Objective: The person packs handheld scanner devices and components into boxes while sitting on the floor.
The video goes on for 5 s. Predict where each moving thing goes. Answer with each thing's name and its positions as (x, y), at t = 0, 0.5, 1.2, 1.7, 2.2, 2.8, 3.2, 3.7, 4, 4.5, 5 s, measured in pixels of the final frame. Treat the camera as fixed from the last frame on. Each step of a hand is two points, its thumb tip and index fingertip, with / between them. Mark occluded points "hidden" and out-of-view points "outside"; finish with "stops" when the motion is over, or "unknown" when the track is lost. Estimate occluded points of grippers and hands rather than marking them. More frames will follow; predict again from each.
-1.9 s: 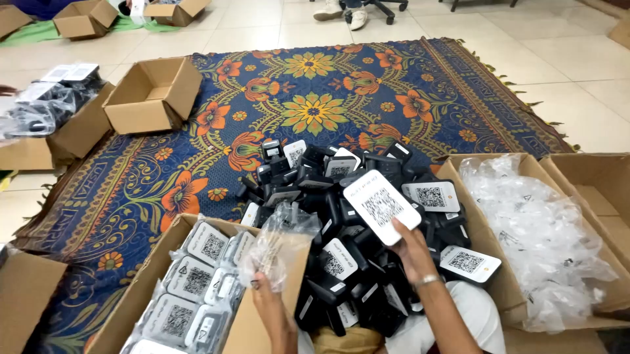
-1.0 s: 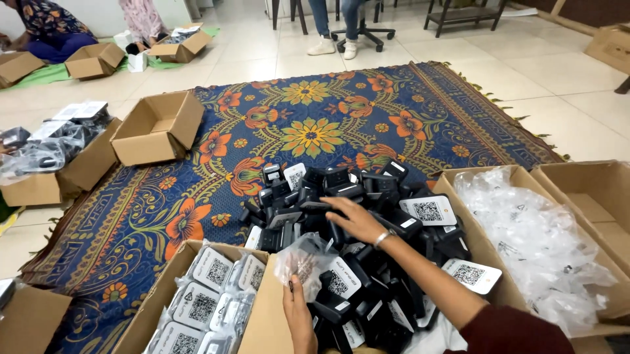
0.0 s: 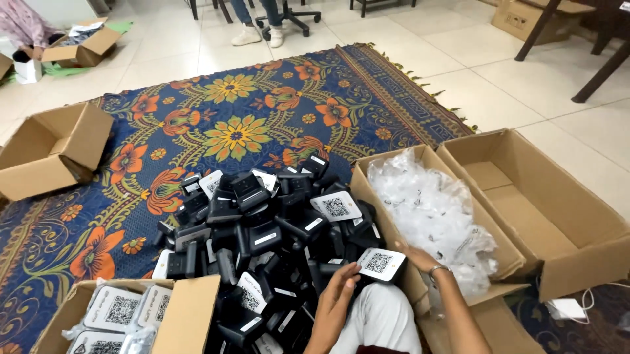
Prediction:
QR code scanner device: hidden hidden outside outside outside (224, 319) (274, 307) (244, 323) (238, 302) (233, 305) (266, 314)
clear plastic bag: hidden hidden outside outside outside (217, 310) (270, 296) (259, 310) (259, 285) (257, 290) (270, 307)
left hand: (351, 281)/(356, 265) (349, 273)/(353, 260) (169, 324)/(173, 312) outside outside (215, 297)/(192, 290) (253, 307)/(250, 280) (215, 314)/(222, 294) (207, 305)/(215, 290) (195, 308)/(204, 293) (211, 302)/(234, 289)
right hand: (398, 246)/(402, 240) (395, 242)/(400, 241) (245, 287)/(241, 269) outside outside (281, 289)/(255, 287) (319, 268)/(306, 268) (305, 271)/(309, 271) (320, 259)/(319, 255) (316, 270)/(307, 271) (321, 302)/(312, 286)

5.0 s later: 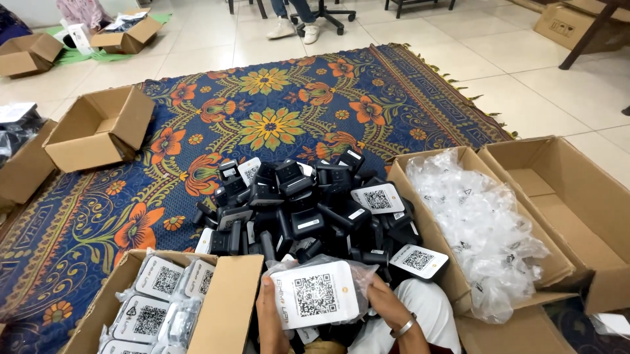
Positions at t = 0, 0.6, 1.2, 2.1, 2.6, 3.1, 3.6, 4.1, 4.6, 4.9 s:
QR code scanner device: (315, 293) (356, 265) (289, 182) (292, 178) stops
clear plastic bag: (323, 285) (271, 286) (219, 273) (272, 228) (439, 196) (462, 228) hidden hidden hidden hidden
left hand: (265, 276)/(284, 267) (219, 295)/(233, 286) (217, 296)/(206, 283) (259, 260)/(259, 244) (396, 247)/(389, 224) (412, 237)/(406, 215) (393, 239)/(389, 217) (272, 252)/(266, 234) (140, 348)/(102, 336) outside/(106, 344)
right hand: (362, 288)/(352, 273) (383, 264)/(369, 260) (302, 203)/(301, 185) (303, 208)/(293, 191) (435, 216)/(442, 198) (435, 242)/(433, 236) (446, 254)/(439, 242) (339, 246)/(334, 237) (169, 351)/(163, 331) (173, 345)/(165, 328)

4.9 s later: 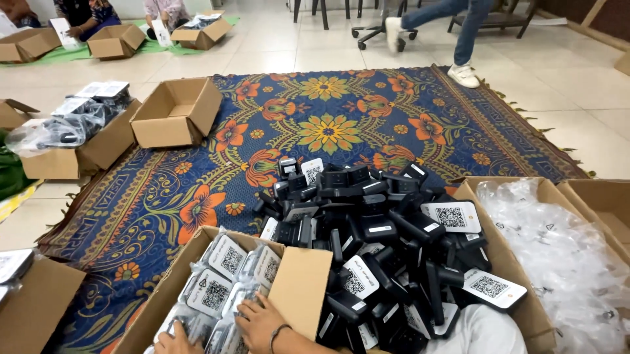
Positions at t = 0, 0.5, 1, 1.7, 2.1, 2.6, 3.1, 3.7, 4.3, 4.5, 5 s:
QR code scanner device: (185, 331) (188, 328) (282, 279) (351, 284) (357, 291) (358, 293) (377, 296) (470, 246) (410, 175) (404, 183) (383, 181)
clear plastic bag: (185, 331) (189, 328) (314, 271) (392, 280) (390, 286) (392, 292) (395, 300) (367, 269) (377, 259) (370, 261) (405, 288)
left hand: (199, 342)/(176, 320) (204, 335)/(177, 308) (266, 292)/(265, 281) (331, 287)/(339, 278) (332, 288)/(341, 277) (331, 289)/(342, 281) (345, 290)/(358, 288) (324, 286)/(336, 280) (348, 284)/(344, 270) (343, 286)/(344, 272) (401, 291)/(398, 276)
right hand: (245, 336)/(237, 317) (243, 339)/(236, 318) (376, 272)/(351, 262) (465, 272)/(453, 271) (440, 281)/(429, 275) (429, 299)/(419, 294) (416, 302)/(413, 294) (500, 269)/(486, 263) (411, 187)/(414, 180) (410, 187)/(415, 181) (419, 322)/(414, 285)

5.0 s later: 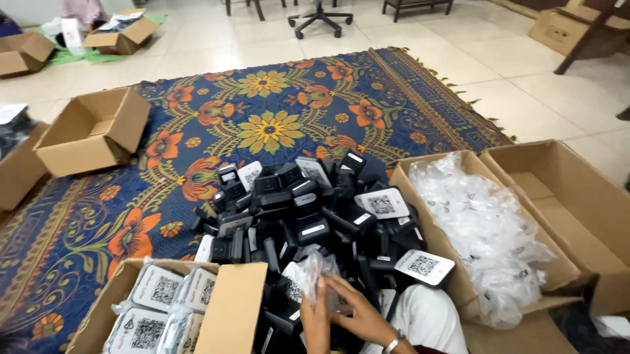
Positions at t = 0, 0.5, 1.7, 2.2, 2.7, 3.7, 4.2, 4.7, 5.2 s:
clear plastic bag: (320, 278) (506, 190) hidden hidden hidden hidden hidden hidden hidden
QR code scanner device: hidden hidden hidden hidden (115, 331) (123, 335) (93, 329) (125, 329) (104, 341)
clear plastic bag: hidden hidden hidden hidden (115, 331) (123, 335) (100, 324) (130, 323) (108, 334)
left hand: (315, 282)/(316, 267) (375, 291)/(365, 270) (335, 286)/(334, 270) (258, 267)/(254, 257) (141, 320)/(109, 315) (145, 340)/(119, 326) (60, 352)/(62, 343) outside/(99, 335) outside
right hand: (331, 311)/(327, 274) (464, 211)/(479, 191) (369, 249)/(377, 235) (256, 274)/(251, 259) (152, 350)/(141, 321) outside/(149, 339) (140, 320)/(152, 297) (156, 315)/(163, 304) (163, 313)/(156, 317)

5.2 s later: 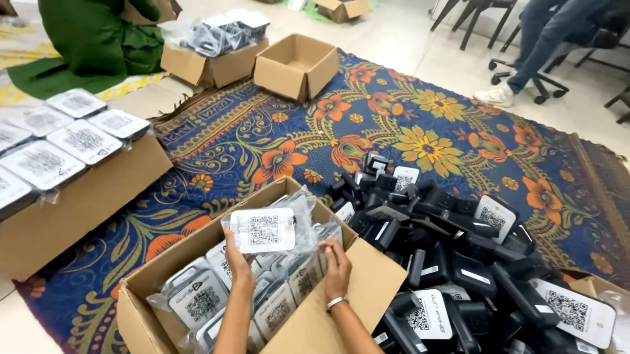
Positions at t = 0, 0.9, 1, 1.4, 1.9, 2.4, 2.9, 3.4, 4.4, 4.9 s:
QR code scanner device: (263, 230) (268, 247) (266, 246) (266, 250) (352, 276) outside outside (528, 227) (490, 227) (490, 227)
clear plastic bag: (278, 228) (278, 252) (278, 250) (278, 253) (361, 264) (524, 311) (445, 258) (443, 254) (482, 272) outside
left hand: (226, 231)/(241, 224) (239, 230)/(257, 230) (238, 231)/(256, 229) (239, 233)/(255, 235) (346, 240)/(339, 261) (474, 239)/(501, 261) (460, 314)/(475, 294) (456, 311)/(467, 292) (491, 312)/(495, 303) outside
right hand: (329, 247)/(320, 246) (312, 256)/(311, 250) (309, 258)/(310, 254) (306, 261)/(312, 255) (379, 294)/(371, 276) outside outside (546, 248)/(567, 229) (532, 353)/(547, 283) outside

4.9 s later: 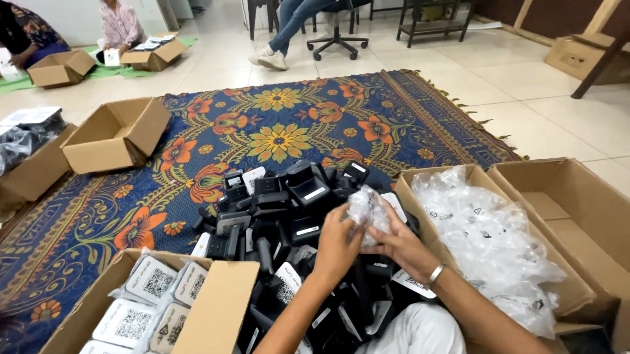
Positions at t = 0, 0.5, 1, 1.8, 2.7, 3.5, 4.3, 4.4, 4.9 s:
clear plastic bag: (367, 213) (510, 195) (468, 249) hidden hidden hidden hidden hidden hidden
QR code scanner device in plastic wrap: hidden hidden hidden hidden hidden (161, 339) (140, 315) (138, 307) (252, 294)
left hand: (360, 230)/(354, 222) (440, 233)/(446, 212) (451, 232)/(461, 216) (422, 230)/(429, 208) (160, 274)/(141, 263) (154, 324)/(150, 334) (154, 328)/(122, 320) (146, 320)/(108, 316) (212, 293)/(222, 280)
right hand: (377, 223)/(373, 194) (482, 196)/(514, 177) (443, 257)/(437, 252) (477, 259)/(451, 248) (185, 294)/(174, 296) (160, 344)/(149, 319) (147, 321)/(138, 301) (148, 313)/(156, 282) (279, 299)/(281, 285)

